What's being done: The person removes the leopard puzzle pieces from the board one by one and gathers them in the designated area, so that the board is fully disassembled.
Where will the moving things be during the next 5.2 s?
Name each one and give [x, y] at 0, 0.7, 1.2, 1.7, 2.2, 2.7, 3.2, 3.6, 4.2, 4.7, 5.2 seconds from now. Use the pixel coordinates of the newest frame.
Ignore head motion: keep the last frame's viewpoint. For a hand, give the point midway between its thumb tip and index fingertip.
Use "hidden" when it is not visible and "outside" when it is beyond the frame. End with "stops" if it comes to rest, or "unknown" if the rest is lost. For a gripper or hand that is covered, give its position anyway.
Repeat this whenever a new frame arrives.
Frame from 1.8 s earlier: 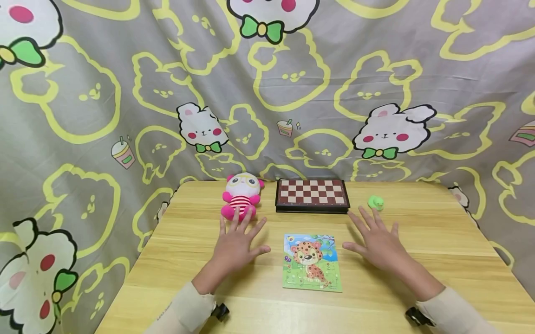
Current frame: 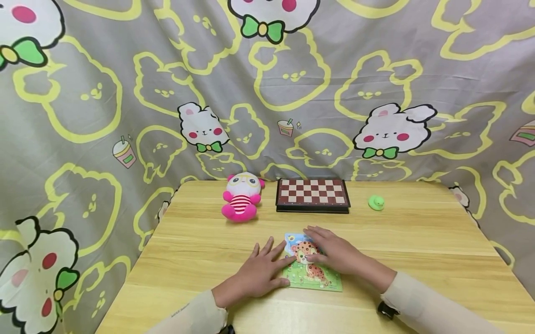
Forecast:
puzzle piece with yellow logo and leopard ear: [293, 241] [293, 241] [293, 240] [293, 241] [293, 242] [293, 240] [294, 241] [294, 241] [294, 240] [297, 239] [305, 237]
right hand: [307, 245] [295, 247] [291, 246] [294, 248] [294, 247] [297, 244] [296, 243] [293, 241] [294, 239] [297, 235] [303, 232]

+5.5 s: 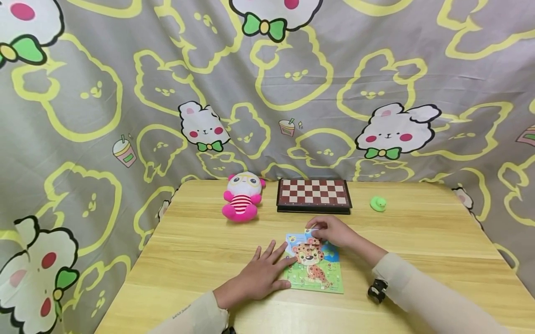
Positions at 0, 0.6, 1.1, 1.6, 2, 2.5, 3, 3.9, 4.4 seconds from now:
puzzle piece with yellow logo and leopard ear: [313, 238] [327, 235] [340, 233] [348, 232] stops
right hand: [310, 232] [325, 230] [339, 228] [347, 228] [347, 230] [347, 229] [347, 229] [347, 228] [341, 228]

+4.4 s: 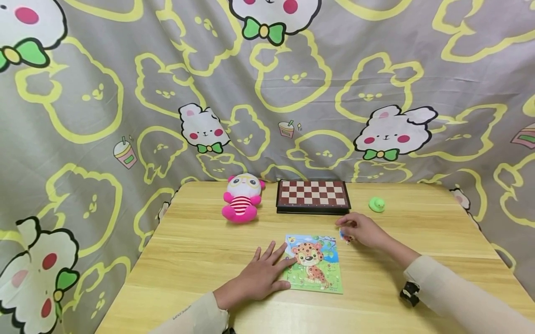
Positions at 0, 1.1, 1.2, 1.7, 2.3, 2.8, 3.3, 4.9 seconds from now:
right hand: [340, 229] [311, 243] [308, 245] [304, 249] [304, 251] [305, 252] [305, 253] [306, 246]

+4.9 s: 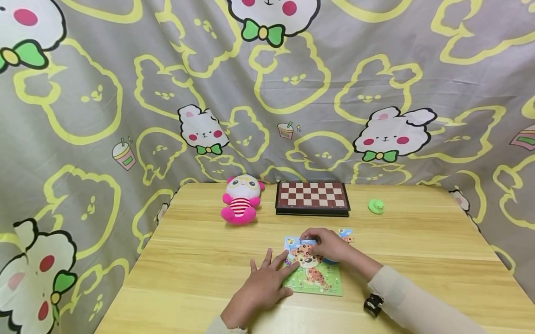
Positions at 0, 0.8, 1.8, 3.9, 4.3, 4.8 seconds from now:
puzzle piece with leopard forehead: [308, 246] [310, 244] [336, 240] [367, 236] stops
right hand: [306, 248] [309, 242] [335, 235] [367, 234] stops

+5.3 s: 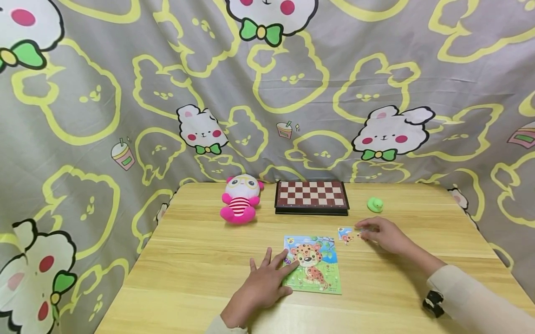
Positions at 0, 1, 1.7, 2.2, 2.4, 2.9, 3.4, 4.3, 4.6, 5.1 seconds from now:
puzzle piece with sky and green leaves: [326, 244] [326, 244] [326, 244] [326, 244] [326, 244] [326, 246] [325, 244] [328, 241] [331, 240] [341, 238]
right hand: [360, 232] [332, 242] [318, 254] [318, 257] [319, 257] [319, 253] [319, 248] [325, 240] [328, 239] [338, 237]

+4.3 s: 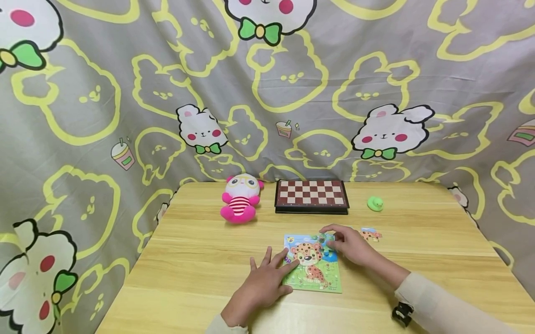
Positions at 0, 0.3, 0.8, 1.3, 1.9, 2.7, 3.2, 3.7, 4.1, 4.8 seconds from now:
puzzle piece with sky and green leaves: [328, 240] [331, 239] [341, 237] [356, 235] [378, 232] [392, 233] stops
right hand: [325, 239] [328, 238] [338, 236] [353, 232] [376, 226] [390, 228] stops

